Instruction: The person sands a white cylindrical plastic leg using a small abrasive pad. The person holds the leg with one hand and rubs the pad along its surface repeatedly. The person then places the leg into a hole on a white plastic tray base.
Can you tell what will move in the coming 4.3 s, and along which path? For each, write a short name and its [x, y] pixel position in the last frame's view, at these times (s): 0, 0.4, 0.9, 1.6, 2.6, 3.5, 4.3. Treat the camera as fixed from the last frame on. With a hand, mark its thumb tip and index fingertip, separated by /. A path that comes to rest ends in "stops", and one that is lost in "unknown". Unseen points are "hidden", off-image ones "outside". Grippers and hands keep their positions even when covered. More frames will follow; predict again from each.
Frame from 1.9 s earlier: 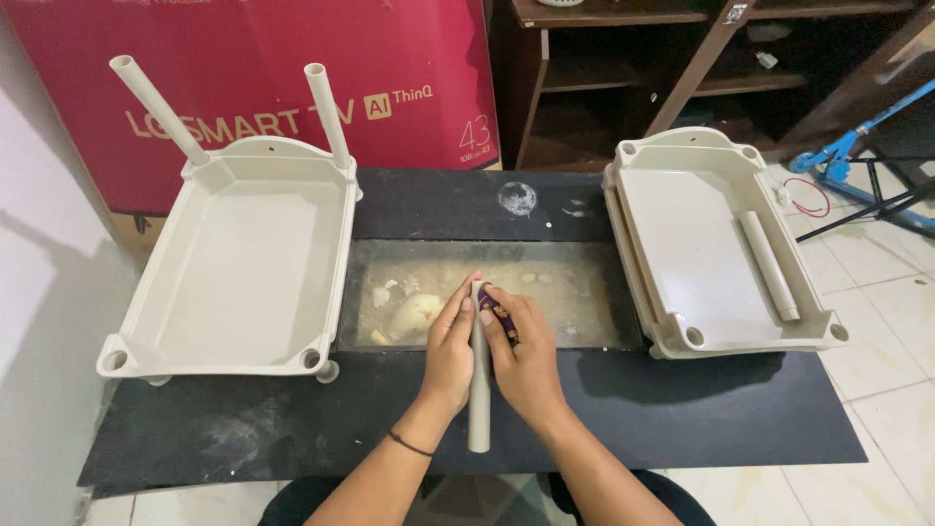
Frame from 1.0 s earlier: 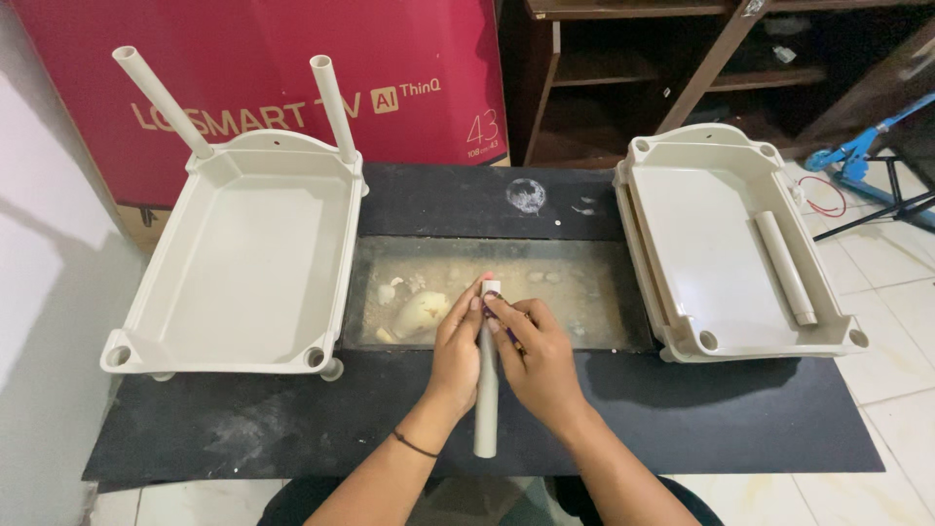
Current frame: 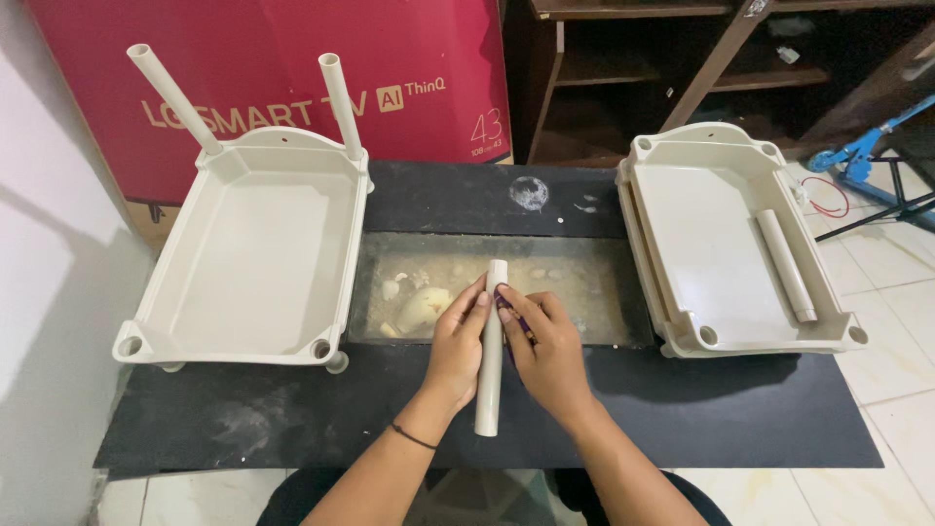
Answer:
white cylindrical plastic leg: [491, 348] [485, 341] [472, 324] [471, 312] [472, 296] stops
purple and gold patterned pad: [514, 317] [508, 319] [486, 337] [487, 337] [497, 349] [510, 368] [512, 370]
left hand: [481, 296]/[495, 277] [474, 292]/[484, 270] [456, 282]/[476, 276] [457, 280]/[461, 261] [458, 284]/[465, 254] [457, 277]/[464, 250] [453, 278]/[466, 253]
right hand: [502, 318]/[500, 290] [494, 324]/[491, 297] [478, 342]/[471, 315] [474, 341]/[474, 300] [489, 342]/[484, 317] [487, 368]/[492, 350] [490, 367]/[495, 353]

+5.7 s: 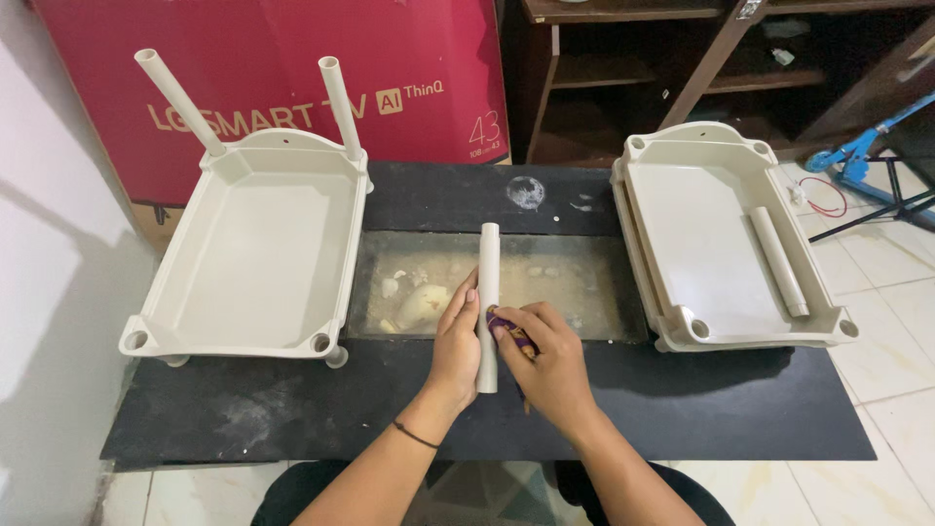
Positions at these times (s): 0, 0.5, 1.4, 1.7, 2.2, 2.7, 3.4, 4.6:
white cylindrical plastic leg: [488, 307] [481, 304] [451, 298] [451, 315] [463, 354] [417, 323] [265, 315] [293, 306]
purple and gold patterned pad: [516, 340] [500, 358] [503, 359] [498, 371] stops
left hand: [467, 294]/[484, 271] [466, 289]/[484, 264] [441, 282]/[450, 265] [448, 301]/[450, 279] [467, 330]/[434, 309] [377, 308]/[394, 302] [269, 296]/[263, 277] [309, 306]/[293, 294]
right hand: [496, 337]/[496, 313] [485, 348]/[488, 327] [494, 365]/[489, 336] [499, 354]/[497, 317] [470, 350]/[457, 323] [417, 359]/[428, 338] [309, 370]/[315, 317] [313, 355]/[308, 317]

